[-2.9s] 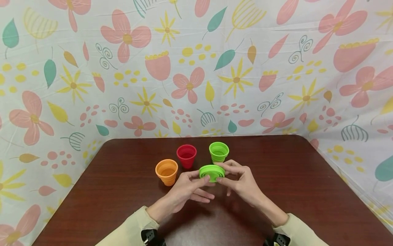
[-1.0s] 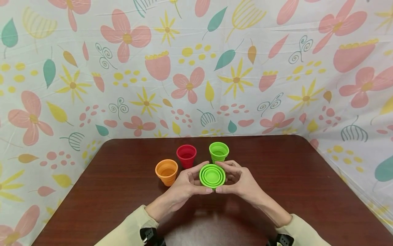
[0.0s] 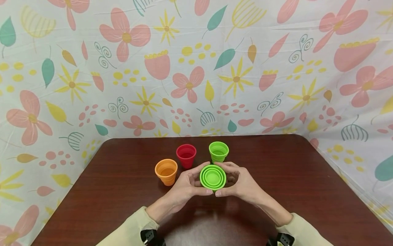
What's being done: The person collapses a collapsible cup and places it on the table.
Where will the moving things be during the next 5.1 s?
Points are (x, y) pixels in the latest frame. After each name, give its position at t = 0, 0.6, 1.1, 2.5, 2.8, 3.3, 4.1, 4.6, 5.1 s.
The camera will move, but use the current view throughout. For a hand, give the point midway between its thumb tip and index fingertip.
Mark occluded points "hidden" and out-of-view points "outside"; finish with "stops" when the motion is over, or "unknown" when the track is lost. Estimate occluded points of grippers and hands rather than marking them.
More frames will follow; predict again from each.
green collapsible cup: (213, 178) (213, 177) (218, 175) (249, 173) (252, 175) stops
left hand: (218, 176) (218, 176) (223, 173) (243, 177) (245, 178) (245, 179) (245, 179) (244, 176) (241, 179)
right hand: (220, 177) (220, 177) (223, 176) (256, 173) (258, 174) (259, 176) (259, 177) (261, 175) (250, 176)

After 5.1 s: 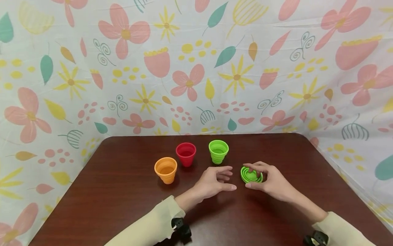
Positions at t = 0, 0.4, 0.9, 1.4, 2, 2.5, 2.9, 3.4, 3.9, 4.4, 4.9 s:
orange collapsible cup: (166, 169) (166, 169) (166, 169) (166, 169) (166, 169) (166, 169) (166, 170) (168, 170) (172, 174) (173, 175) (177, 177)
left hand: (241, 178) (236, 181) (223, 182) (209, 181) (177, 169) (168, 164) (168, 166) (171, 167) (174, 171) (176, 173) (179, 175)
right hand: (250, 175) (241, 180) (230, 181) (214, 182) (194, 177) (184, 171) (180, 169) (183, 171) (185, 172) (185, 173) (188, 176)

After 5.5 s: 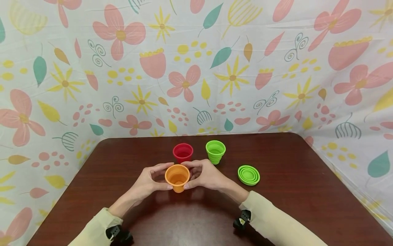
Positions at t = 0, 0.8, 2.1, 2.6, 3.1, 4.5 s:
orange collapsible cup: (177, 178) (192, 178) (203, 180) (203, 181) (203, 184) (205, 184)
left hand: (180, 175) (195, 174) (205, 174) stops
right hand: (188, 175) (202, 175) (214, 174) (214, 172) (215, 173) (217, 174)

